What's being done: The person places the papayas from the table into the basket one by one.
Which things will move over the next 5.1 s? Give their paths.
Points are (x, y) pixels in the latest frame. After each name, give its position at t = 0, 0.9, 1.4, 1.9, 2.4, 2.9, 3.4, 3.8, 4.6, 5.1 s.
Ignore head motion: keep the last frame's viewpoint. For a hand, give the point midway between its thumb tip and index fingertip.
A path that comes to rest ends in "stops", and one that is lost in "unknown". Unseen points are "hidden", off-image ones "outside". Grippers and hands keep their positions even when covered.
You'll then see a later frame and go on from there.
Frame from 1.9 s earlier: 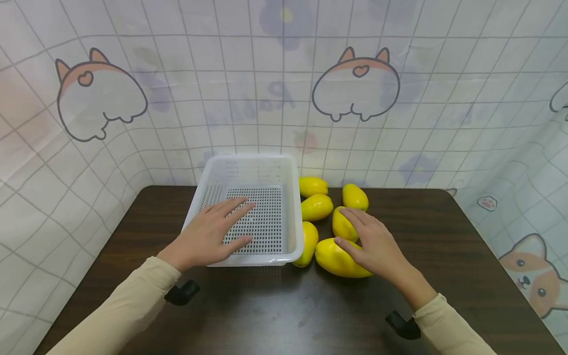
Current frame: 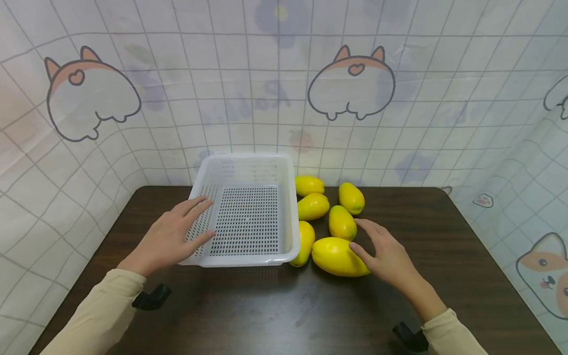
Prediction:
left hand: (215, 216) (205, 217) (196, 214) (188, 213) (185, 216) (189, 219) stops
right hand: (349, 231) (354, 235) (356, 237) (352, 240) (349, 242) (347, 244) (344, 248) stops

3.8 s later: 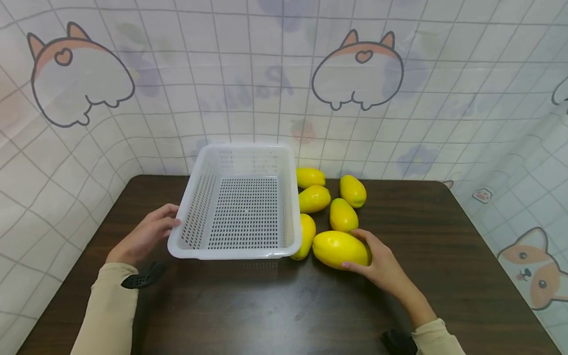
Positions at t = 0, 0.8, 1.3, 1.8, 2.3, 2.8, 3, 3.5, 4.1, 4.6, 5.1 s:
large yellow papaya: (341, 250) (341, 253) (341, 249) (343, 244) (342, 237) (342, 232) (342, 230) (338, 226) (335, 221) (332, 218) (327, 217)
right hand: (344, 244) (342, 248) (342, 245) (346, 240) (344, 234) (344, 227) (343, 226) (342, 222) (338, 217) (334, 214) (330, 212)

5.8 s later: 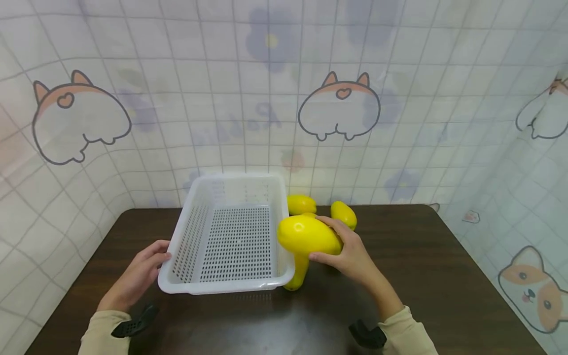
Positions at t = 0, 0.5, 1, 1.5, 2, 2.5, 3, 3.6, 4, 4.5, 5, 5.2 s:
large yellow papaya: (310, 237) (305, 237) (301, 234) (296, 234) (298, 236) (301, 241) (293, 243) (290, 242) (290, 243) (290, 244) (279, 250) (231, 208)
right hand: (312, 232) (306, 232) (304, 231) (300, 232) (301, 233) (302, 234) (294, 235) (292, 235) (291, 235) (292, 236) (285, 237) (285, 238)

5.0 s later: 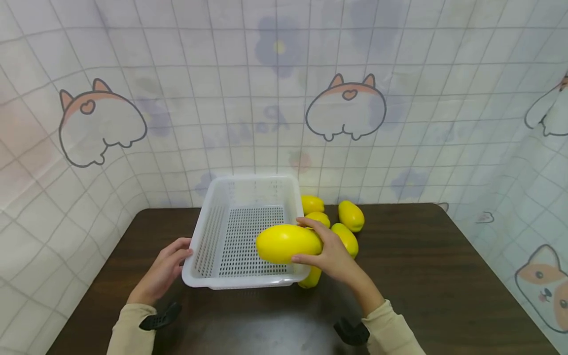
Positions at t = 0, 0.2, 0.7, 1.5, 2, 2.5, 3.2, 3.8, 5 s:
large yellow papaya: (289, 245) (243, 205) stops
right hand: (293, 235) (294, 236) (312, 233) (322, 236) (326, 237) (329, 238) (326, 242) (325, 243) (320, 248)

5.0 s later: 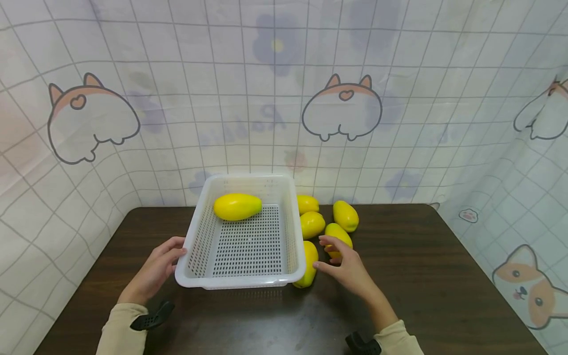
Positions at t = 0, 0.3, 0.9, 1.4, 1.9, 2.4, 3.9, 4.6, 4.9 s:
yellow papaya: (308, 264) (308, 264) (308, 264) (308, 264) (308, 263) (308, 265) (317, 251) (321, 247) (323, 244)
right hand: (314, 248) (312, 249) (308, 250) (304, 254) (299, 256) (296, 256) (310, 244) (315, 240) (318, 236)

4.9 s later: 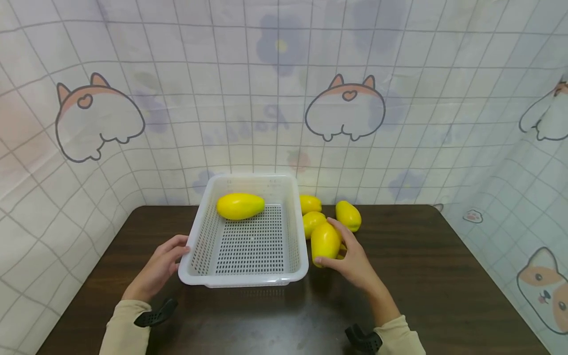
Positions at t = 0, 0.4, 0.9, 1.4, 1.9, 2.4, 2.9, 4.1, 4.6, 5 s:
yellow papaya: (326, 244) (324, 241) (322, 239) (319, 234) (316, 231) (313, 231) (310, 231) (303, 233) (299, 235) (297, 236)
right hand: (320, 236) (320, 234) (318, 231) (314, 228) (313, 225) (309, 225) (306, 225) (301, 227) (298, 229) (296, 230)

